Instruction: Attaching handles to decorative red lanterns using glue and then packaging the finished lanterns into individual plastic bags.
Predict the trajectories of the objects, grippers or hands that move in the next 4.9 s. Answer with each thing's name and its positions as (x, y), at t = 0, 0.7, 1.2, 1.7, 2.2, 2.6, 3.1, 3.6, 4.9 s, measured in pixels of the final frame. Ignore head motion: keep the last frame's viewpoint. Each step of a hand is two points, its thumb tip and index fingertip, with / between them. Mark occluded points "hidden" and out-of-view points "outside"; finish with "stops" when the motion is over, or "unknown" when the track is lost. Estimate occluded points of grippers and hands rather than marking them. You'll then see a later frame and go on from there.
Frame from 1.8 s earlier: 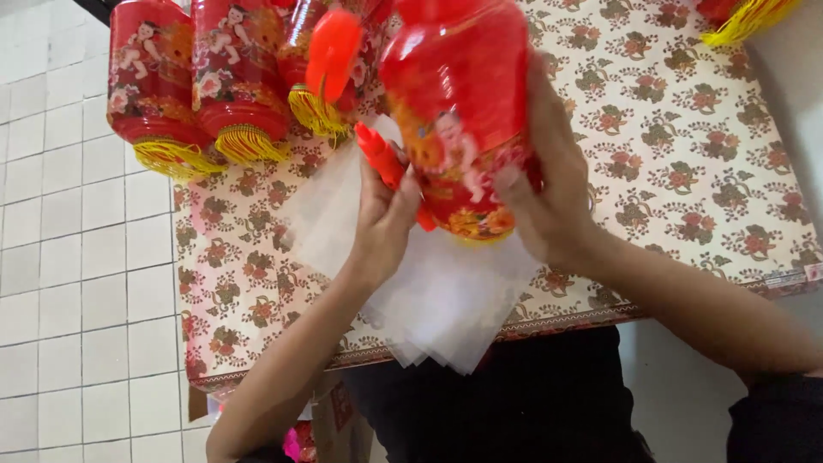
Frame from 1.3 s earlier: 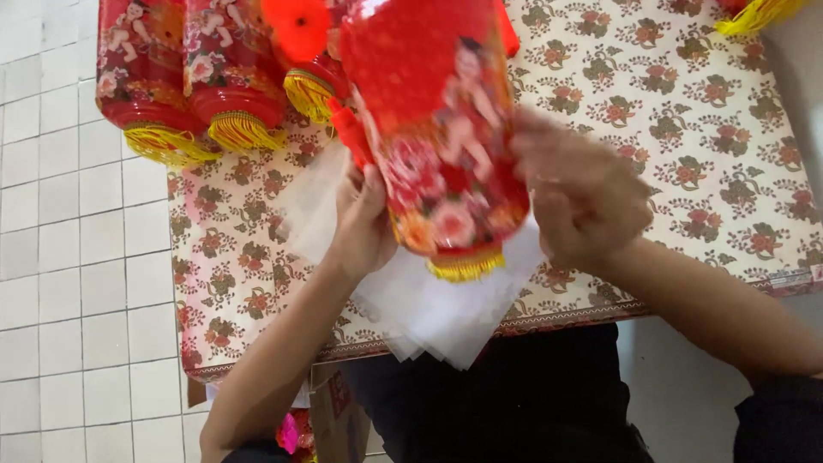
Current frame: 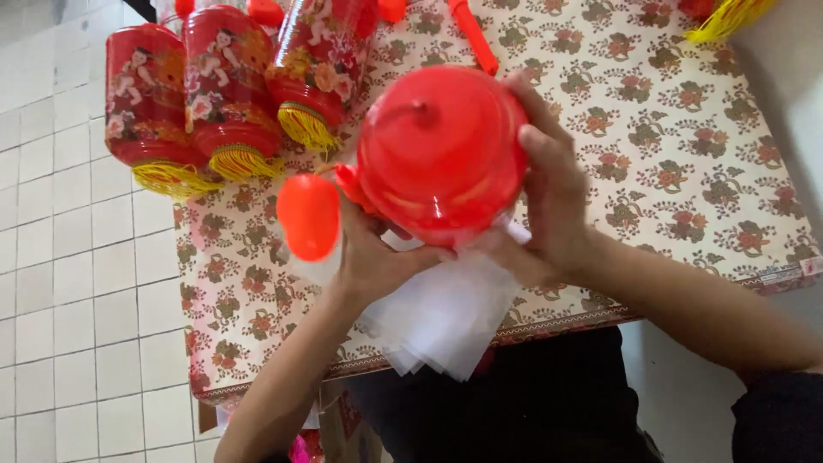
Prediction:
red lantern with yellow fringe: (441, 157) (455, 166) (462, 172) (473, 197) (476, 205) (472, 180) (386, 123) (399, 137) (389, 132)
red plastic handle tube: (355, 189) (364, 226) (364, 206) (365, 227) (400, 255) (382, 248) (323, 176) (336, 175) (336, 180)
red handle screw cap: (345, 175) (363, 231) (356, 203) (360, 232) (407, 268) (385, 254) (278, 143) (310, 142) (294, 134)
left hand: (452, 253)/(381, 176) (441, 226)/(377, 209) (439, 235)/(417, 220) (432, 231)/(383, 212) (429, 264)/(424, 209) (431, 222)/(434, 217) (363, 181)/(336, 150) (362, 166)/(358, 170) (360, 184)/(353, 138)
right hand: (469, 218)/(520, 127) (529, 161)/(536, 163) (533, 220)/(520, 104) (536, 188)/(475, 112) (526, 203)/(470, 152) (566, 92)/(496, 100) (498, 138)/(487, 122) (446, 223)/(440, 122) (482, 193)/(461, 126)

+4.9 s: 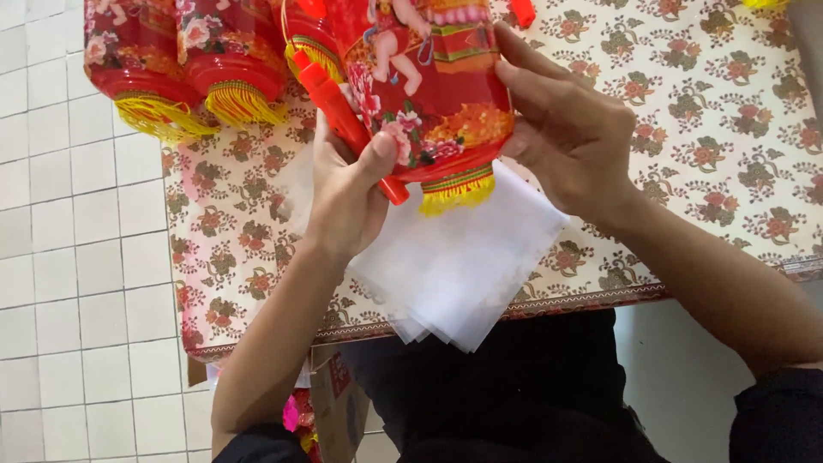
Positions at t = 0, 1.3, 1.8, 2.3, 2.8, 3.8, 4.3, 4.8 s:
red lantern with yellow fringe: (422, 77) (397, 79) (378, 72) (411, 78) (387, 74) (400, 78) (517, 80) (544, 78)
red plastic handle tube: (354, 131) (358, 147) (338, 143) (359, 144) (333, 134) (335, 133) (394, 132) (355, 107)
red handle screw cap: (310, 72) (306, 107) (280, 98) (312, 98) (285, 90) (280, 89) (367, 74) (348, 64)
left hand: (384, 137)/(373, 85) (390, 135)/(364, 102) (341, 134)/(336, 99) (371, 137)/(370, 89) (335, 126)/(335, 79) (371, 141)/(350, 95) (397, 128)/(391, 75) (356, 117)/(382, 124)
right hand: (524, 156)/(510, 74) (496, 156)/(493, 166) (472, 180)/(471, 189) (493, 158)/(498, 173) (465, 192)/(462, 194) (503, 154)/(499, 146) (599, 70)/(536, 37) (629, 77)/(560, 25)

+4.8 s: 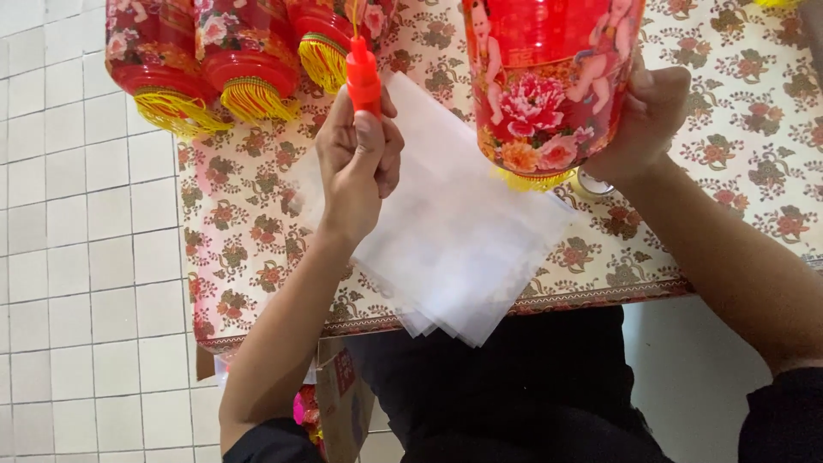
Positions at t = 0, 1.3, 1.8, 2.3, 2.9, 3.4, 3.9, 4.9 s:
red lantern with yellow fringe: (550, 71) (508, 62) (536, 51) (561, 41) (578, 29) stops
red plastic handle tube: (366, 100) (368, 102) (391, 125) (439, 148) (464, 153) (452, 161) stops
red handle screw cap: (360, 59) (365, 56) (417, 108) (465, 138) (496, 142) (497, 159) (491, 153) (488, 149)
left hand: (367, 109)/(392, 118) (366, 113)/(391, 80) (408, 128)/(381, 119) (446, 163)/(430, 143) (470, 169)/(454, 142) (456, 175)/(431, 155) (467, 181)/(466, 134) (460, 174)/(437, 148)
right hand: (635, 72)/(567, 22) (534, 118)/outside unknown

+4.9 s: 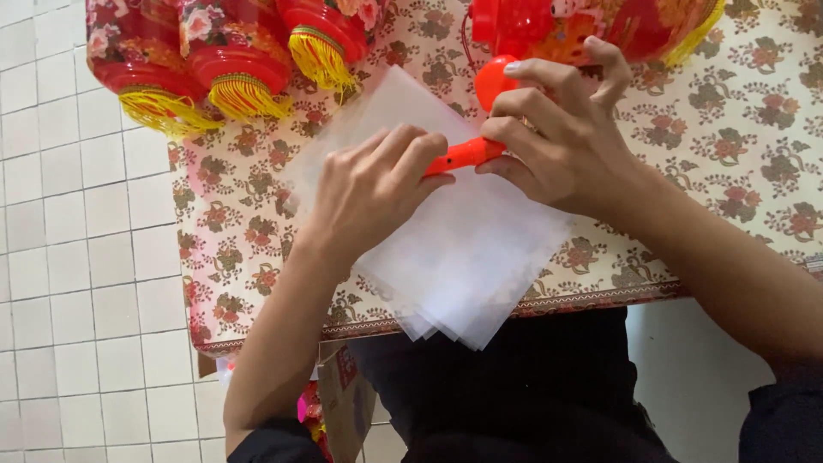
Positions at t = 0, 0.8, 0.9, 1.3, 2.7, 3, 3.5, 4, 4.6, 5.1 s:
red plastic handle tube: (450, 158) (451, 164) (450, 164) (453, 166) (456, 166) (458, 159) (451, 174) (430, 153) (469, 184) (471, 192)
red handle screw cap: (489, 148) (490, 155) (489, 156) (490, 159) (489, 155) (489, 153) (487, 160) (476, 168) hidden hidden
blue and silver battery: hidden hidden hidden hidden hidden hidden hidden (455, 142) (504, 177) (606, 174)
left hand: (460, 175)/(436, 148) (472, 190)/(434, 152) (470, 179)/(433, 154) (470, 191)/(431, 168) (478, 180)/(453, 151) (470, 166)/(449, 158) (480, 182)/(456, 164) (452, 158)/(451, 133) (492, 193)/(496, 165) (490, 202)/(494, 174)
right hand: (463, 153)/(490, 132) (464, 158)/(494, 142) (464, 156)/(493, 142) (472, 149)/(493, 144) (464, 154)/(490, 144) (462, 151)/(488, 145) (481, 126)/(494, 153) (473, 179)/(478, 148) (513, 186)/(515, 157) (610, 191)/(604, 175)

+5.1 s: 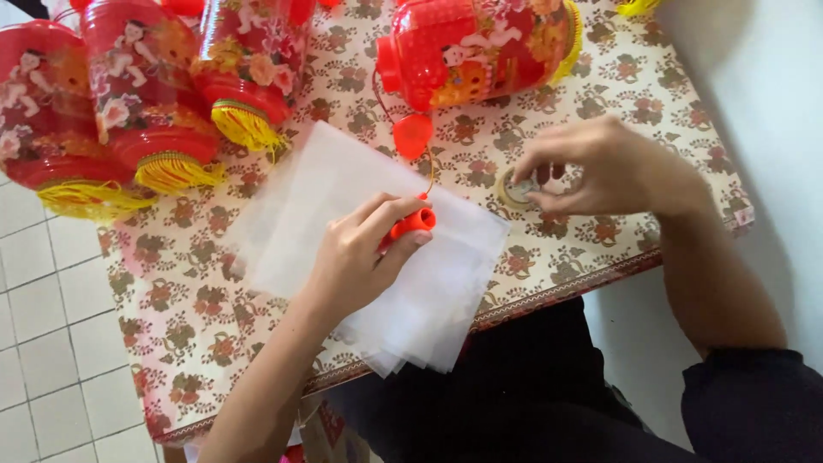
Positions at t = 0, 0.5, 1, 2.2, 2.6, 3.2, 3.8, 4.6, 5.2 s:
red plastic handle tube: (409, 225) (408, 215) (356, 195) (368, 198) (393, 194) (407, 229) (388, 193) (401, 199) (395, 196)
red handle screw cap: hidden hidden hidden (412, 204) (412, 204) (426, 202) (438, 179) (425, 187) (429, 187)
blue and silver battery: hidden hidden hidden (529, 169) (512, 184) hidden hidden hidden hidden
left hand: (427, 232)/(427, 205) (428, 226)/(423, 200) (395, 194)/(404, 191) (390, 194)/(371, 198) (427, 214)/(389, 187) (412, 211)/(410, 187) (406, 207)/(395, 159) (411, 213)/(405, 187) (405, 205)/(408, 182)
right hand: (530, 202)/(522, 189) (457, 210)/(431, 190) (418, 182)/(398, 199) (539, 170)/(520, 177) (525, 196)/(535, 190) (432, 216)/(413, 188) (437, 193)/(432, 171) (434, 180)/(419, 197) (431, 190)/(422, 176)

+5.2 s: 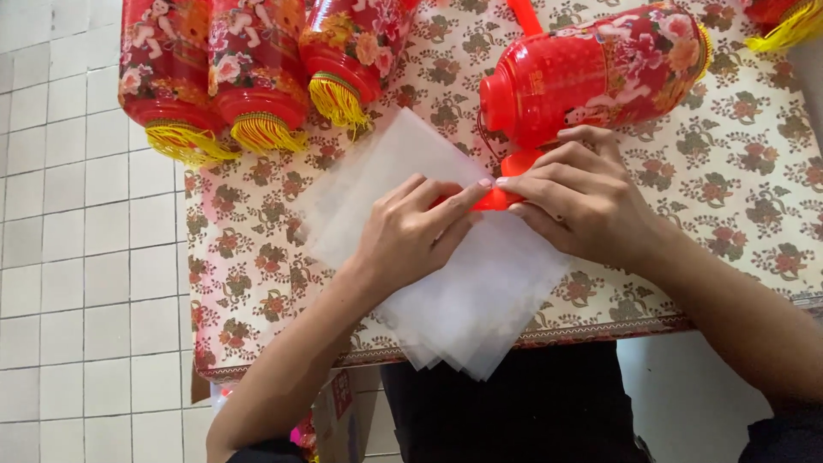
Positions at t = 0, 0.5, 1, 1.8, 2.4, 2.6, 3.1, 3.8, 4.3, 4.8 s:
left hand: (476, 211)/(486, 188) (474, 208)/(455, 199) (472, 210)/(457, 187) (482, 218)/(445, 198) (477, 206)/(453, 190) (478, 217)/(451, 184) (472, 209)/(464, 181) (473, 205)/(466, 163) (471, 205)/(462, 189) (457, 187)/(451, 184)
right hand: (508, 202)/(501, 185) (508, 201)/(502, 185) (512, 193)/(507, 179) (512, 195)/(504, 182) (512, 191)/(506, 177) (513, 191)/(508, 179) (514, 187)/(509, 174) (511, 192)/(508, 179) (509, 194)/(510, 181) (561, 153)/(537, 137)

